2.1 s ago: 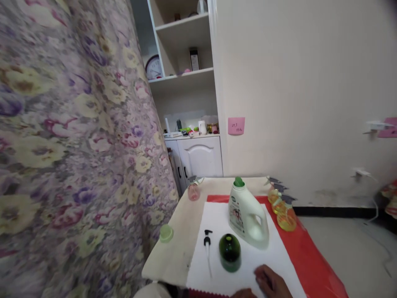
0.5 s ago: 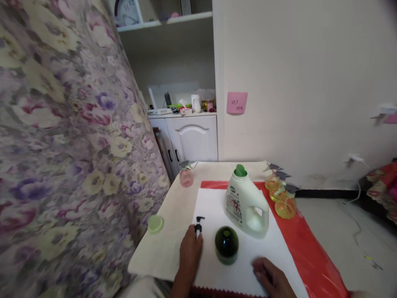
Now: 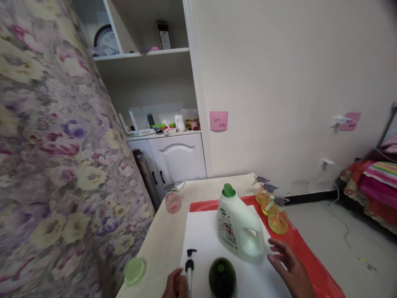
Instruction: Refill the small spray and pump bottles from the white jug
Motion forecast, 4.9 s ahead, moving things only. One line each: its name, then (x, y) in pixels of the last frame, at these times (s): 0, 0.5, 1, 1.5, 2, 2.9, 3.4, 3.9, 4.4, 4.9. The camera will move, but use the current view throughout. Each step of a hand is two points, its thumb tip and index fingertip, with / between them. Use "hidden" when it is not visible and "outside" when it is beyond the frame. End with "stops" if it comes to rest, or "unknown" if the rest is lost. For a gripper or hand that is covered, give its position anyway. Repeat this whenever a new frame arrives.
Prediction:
white detergent jug with green spout: (239, 228) (238, 225) (237, 217) (267, 239) (303, 271) (300, 278) (293, 278) (293, 274) stops
dark green bottle: (222, 278) (222, 278) (222, 278) (222, 278) (222, 278) (228, 284) stops
right hand: (269, 256)/(269, 243) (245, 232)/(243, 221) (242, 223)/(242, 215) (277, 236)/(278, 230) (308, 268)/(299, 247) (297, 278)/(275, 241) (288, 275)/(270, 246) (287, 270)/(265, 239) (284, 272)/(266, 243) (283, 269)/(269, 248)

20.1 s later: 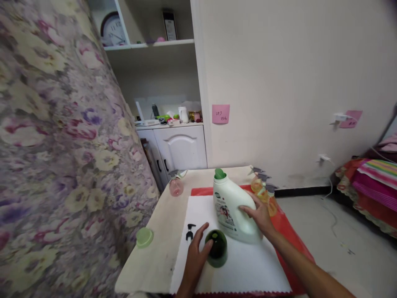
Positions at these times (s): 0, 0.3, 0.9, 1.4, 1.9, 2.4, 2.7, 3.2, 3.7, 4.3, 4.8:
dark green bottle: (216, 248) (216, 248) (216, 248) (216, 248) (216, 248) (220, 250) (220, 247) (220, 247) (221, 248) (228, 262) (226, 283)
black pump head with tube: (189, 234) (189, 234) (191, 236) (191, 229) (209, 213) (221, 225) (219, 228) (221, 227) (223, 227) (221, 239) (215, 261)
left hand: (210, 240)/(207, 225) (189, 246)/(187, 243) (191, 244)/(189, 246) (191, 236)/(189, 246) (210, 220)/(207, 221) (219, 233)/(218, 232) (217, 236)/(217, 235) (217, 242)/(213, 226) (219, 237)/(214, 227) (217, 243)/(213, 237) (216, 260)/(210, 258)
right hand: (241, 207)/(243, 192) (237, 210)/(240, 196) (244, 228)/(249, 205) (244, 258)/(241, 248) (229, 265)/(227, 238) (229, 264)/(226, 235) (220, 269)/(220, 230) (219, 268)/(220, 230) (220, 267)/(221, 229) (231, 287)/(228, 237) outside/(228, 255)

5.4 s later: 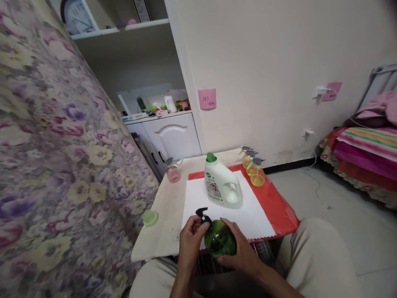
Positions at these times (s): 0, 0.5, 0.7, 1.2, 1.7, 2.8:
left hand: (208, 222)/(204, 221) (210, 222)/(209, 214) (211, 222)/(207, 217) (210, 221)/(209, 213) stops

